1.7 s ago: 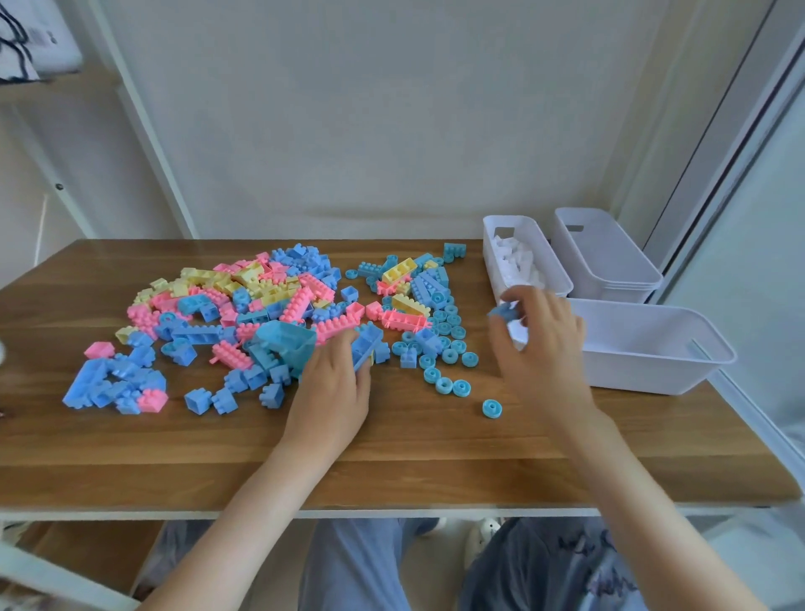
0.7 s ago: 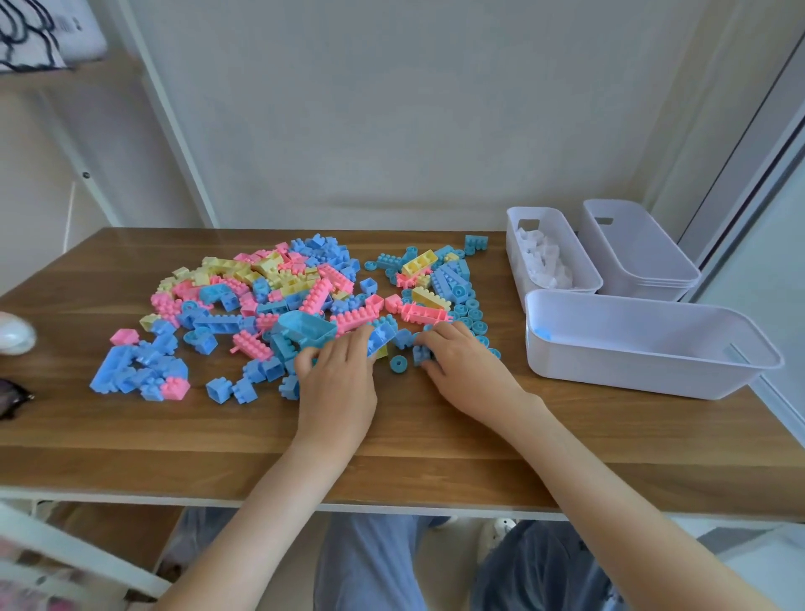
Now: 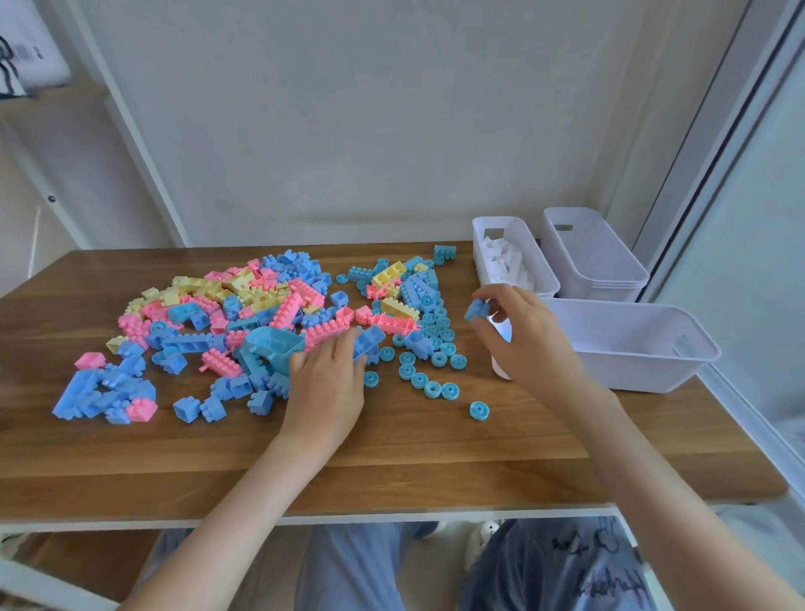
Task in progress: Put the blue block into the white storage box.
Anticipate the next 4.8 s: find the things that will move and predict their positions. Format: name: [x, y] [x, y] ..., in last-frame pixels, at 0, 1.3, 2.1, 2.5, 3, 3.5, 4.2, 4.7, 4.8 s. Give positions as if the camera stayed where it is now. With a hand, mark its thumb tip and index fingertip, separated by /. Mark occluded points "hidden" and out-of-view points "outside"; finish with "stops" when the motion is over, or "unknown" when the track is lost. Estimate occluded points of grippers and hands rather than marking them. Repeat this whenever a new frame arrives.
blue stepped block: [419, 344] [408, 351] [417, 338] [552, 287] hidden hidden hidden hidden hidden
long blue block: [369, 340] [302, 389] [315, 336] [434, 262] [564, 312] [552, 332] [534, 364] [534, 364] hidden
left hand: [363, 353]/[354, 325] [315, 400]/[301, 368] [345, 341]/[328, 318] [452, 272]/[424, 303] [562, 323]/[541, 293] [367, 318]/[388, 310] [499, 336]/[486, 335] [494, 325]/[480, 350] [495, 317]/[484, 339]
right hand: [475, 318]/[473, 299] [406, 354]/[385, 328] [405, 342]/[400, 328] [533, 288]/[525, 286] [593, 304]/[591, 300] [465, 350]/[439, 314] [506, 378]/[488, 363] [549, 342]/[530, 340] [557, 320]/[537, 320]

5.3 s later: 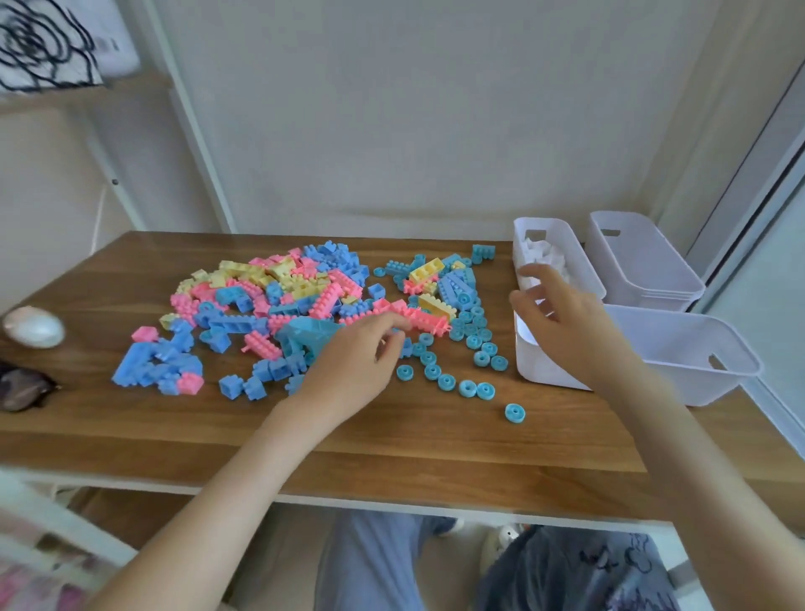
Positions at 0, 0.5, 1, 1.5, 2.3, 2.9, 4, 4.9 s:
bunch of small blue blocks: [243, 387] [243, 387] [265, 385] [278, 376] [269, 381] [322, 334] hidden hidden
small blue block: hidden [285, 365] [277, 375] [307, 372] [306, 372] [407, 297] hidden hidden
handful of blue blocks: hidden hidden hidden hidden hidden hidden [170, 382] [188, 398]
left hand: [402, 332]/[412, 323] [252, 375]/[243, 339] [272, 391]/[263, 338] [287, 380]/[272, 356] [281, 387]/[278, 371] [334, 328]/[320, 315] [368, 317]/[390, 294] [217, 401]/[210, 389]
right hand: [511, 292]/[511, 272] [334, 381]/[308, 349] [278, 384]/[263, 353] [313, 385]/[307, 379] [296, 380]/[295, 359] [407, 295]/[401, 282] [475, 290]/[476, 285] [248, 379]/[223, 360]

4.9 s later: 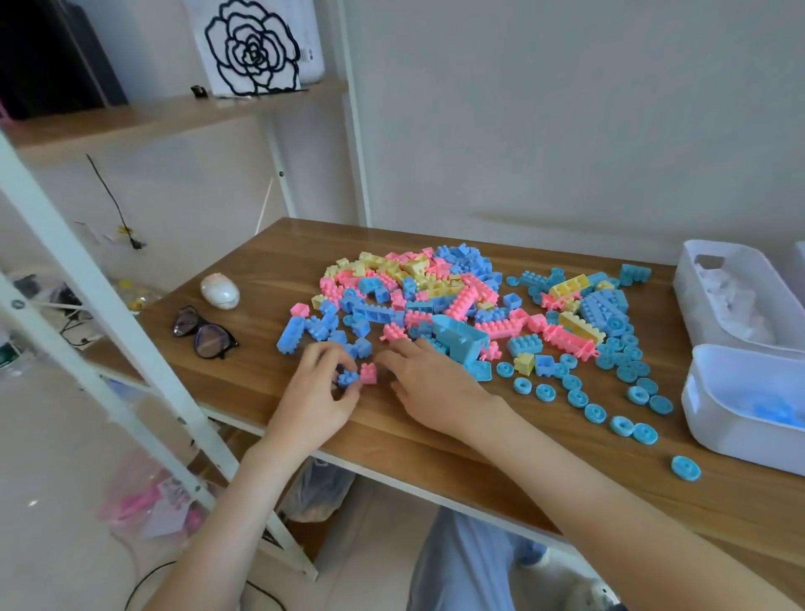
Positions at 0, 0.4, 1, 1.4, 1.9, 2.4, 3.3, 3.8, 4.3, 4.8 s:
handful of blue blocks: [346, 377] [336, 381] [354, 352] [359, 334] [542, 345] outside hidden hidden hidden hidden
small blue block: [362, 348] [364, 346] [373, 347] [451, 336] [580, 317] outside hidden hidden hidden hidden
teal wagon-shaped block: [458, 339] [458, 339] [458, 339] [458, 339] [458, 339] [458, 339] [458, 339] [458, 339] [453, 338] [464, 357]
left hand: [359, 383]/[357, 371] [355, 370]/[334, 372] [367, 342]/[353, 345] [368, 327]/[355, 341] [561, 272]/[542, 294] outside/[778, 346] [417, 337]/[419, 328] [433, 347]/[432, 305] [424, 334]/[440, 324] [433, 289]/[454, 286]
right hand: [392, 369]/[371, 347] [373, 347]/[365, 333] [379, 347]/[364, 342] [402, 344]/[387, 327] [602, 310]/[575, 304] outside [534, 355]/[510, 343] [509, 312]/[501, 293] [485, 310]/[465, 306] [505, 322]/[486, 320]

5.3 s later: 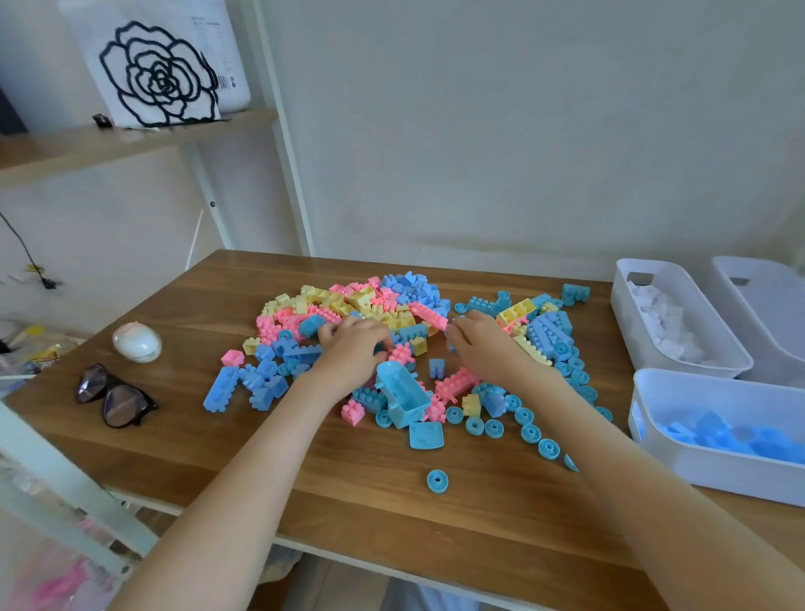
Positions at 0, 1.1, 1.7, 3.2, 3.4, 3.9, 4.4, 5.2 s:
small blue block: [381, 346] hidden [419, 332] [719, 386] hidden hidden hidden hidden
blue square block: [493, 401] [493, 401] [514, 394] outside hidden hidden hidden hidden
long blue studded block: hidden [559, 329] [559, 329] [559, 329] [559, 329] [559, 329] [555, 319] [605, 309]
wide blue studded block: [543, 335] [543, 335] [543, 335] [543, 335] [543, 335] [543, 335] [548, 339] [556, 345]
left hand: [384, 343]/[394, 343] [405, 346]/[407, 343] [428, 336]/[403, 339] [740, 391]/[721, 368] [737, 396]/[727, 369] [544, 329]/[551, 306] [533, 333]/[544, 323] [560, 341]/[559, 336]
right hand: [455, 326]/[451, 343] [482, 325]/[484, 336] [490, 395]/[497, 390] [804, 411]/[800, 405] outside/[795, 398] [594, 314]/[566, 307] [559, 336]/[562, 331] [621, 307]/[620, 293]

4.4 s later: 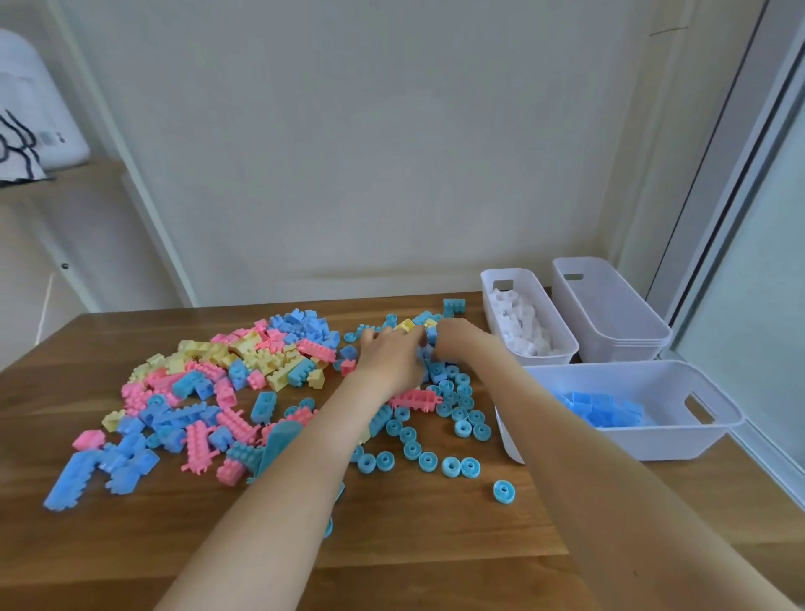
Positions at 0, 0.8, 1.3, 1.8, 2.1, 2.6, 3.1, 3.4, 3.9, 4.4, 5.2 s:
long blue studded block: [431, 335] [457, 322] [565, 354] hidden hidden hidden hidden hidden hidden hidden hidden
wide blue studded block: [429, 356] [436, 359] [458, 331] hidden hidden hidden hidden hidden hidden hidden hidden
small blue block: hidden hidden hidden hidden hidden hidden [438, 330] [441, 335] [438, 337] [400, 338] hidden
small blue block: hidden hidden hidden hidden [454, 374] [454, 374] [449, 365] [449, 367] [450, 355] [428, 344] hidden
left hand: [411, 352]/[422, 340] [436, 355]/[438, 350] [441, 325]/[461, 317] [547, 363]/[562, 368] [399, 334]/[411, 322] [401, 320]/[413, 301] [440, 331]/[426, 318] [436, 333]/[433, 327] [439, 333]/[439, 330] [404, 332]/[399, 324] [142, 436]/[126, 456]
right hand: [437, 350]/[442, 344] [470, 318]/[469, 305] [583, 358]/[562, 342] [645, 355]/[625, 353] [511, 325]/[492, 320] [433, 339]/[438, 321] [449, 371]/[440, 355] [445, 373]/[443, 361] [449, 362]/[439, 350] [422, 350]/[416, 342] [257, 392]/[235, 389]

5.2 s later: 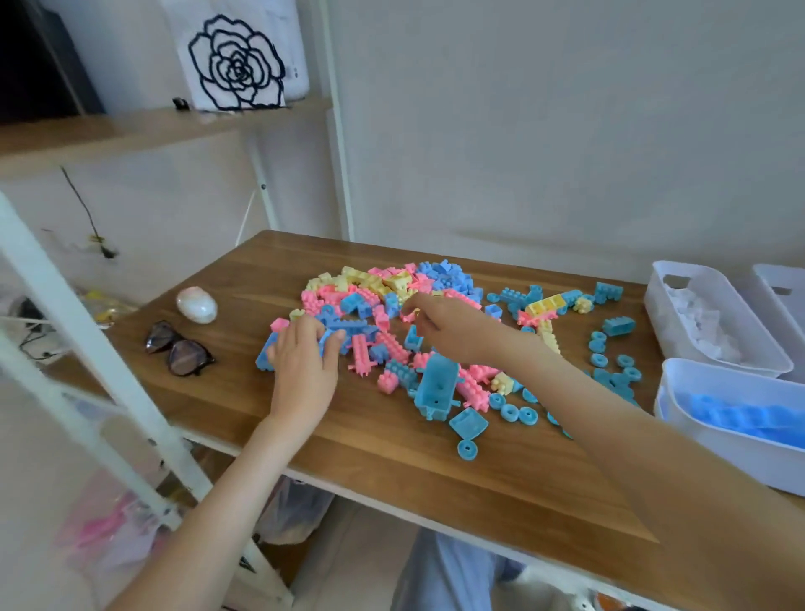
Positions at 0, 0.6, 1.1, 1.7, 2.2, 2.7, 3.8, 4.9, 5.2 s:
long blue block with small blocks: [267, 354] [292, 357] [311, 360] [318, 363] [380, 333] [658, 316] hidden hidden hidden
small blue block: [379, 353] [379, 353] [379, 346] [378, 350] [533, 357] [779, 368] hidden hidden hidden
left hand: [333, 331]/[323, 342] [253, 343]/[256, 329] [335, 350]/[298, 346] [331, 359]/[309, 363] [407, 332]/[385, 334] [705, 325]/[658, 321] [716, 367]/[727, 357] [335, 357]/[336, 340] [328, 354]/[333, 344]
right hand: [425, 320]/[404, 314] [386, 354]/[373, 333] [373, 350]/[376, 338] [382, 354]/[383, 339] [404, 324]/[430, 337] [711, 358]/[750, 371] [759, 396]/[759, 373] [376, 336]/[357, 310] [371, 336]/[350, 318]

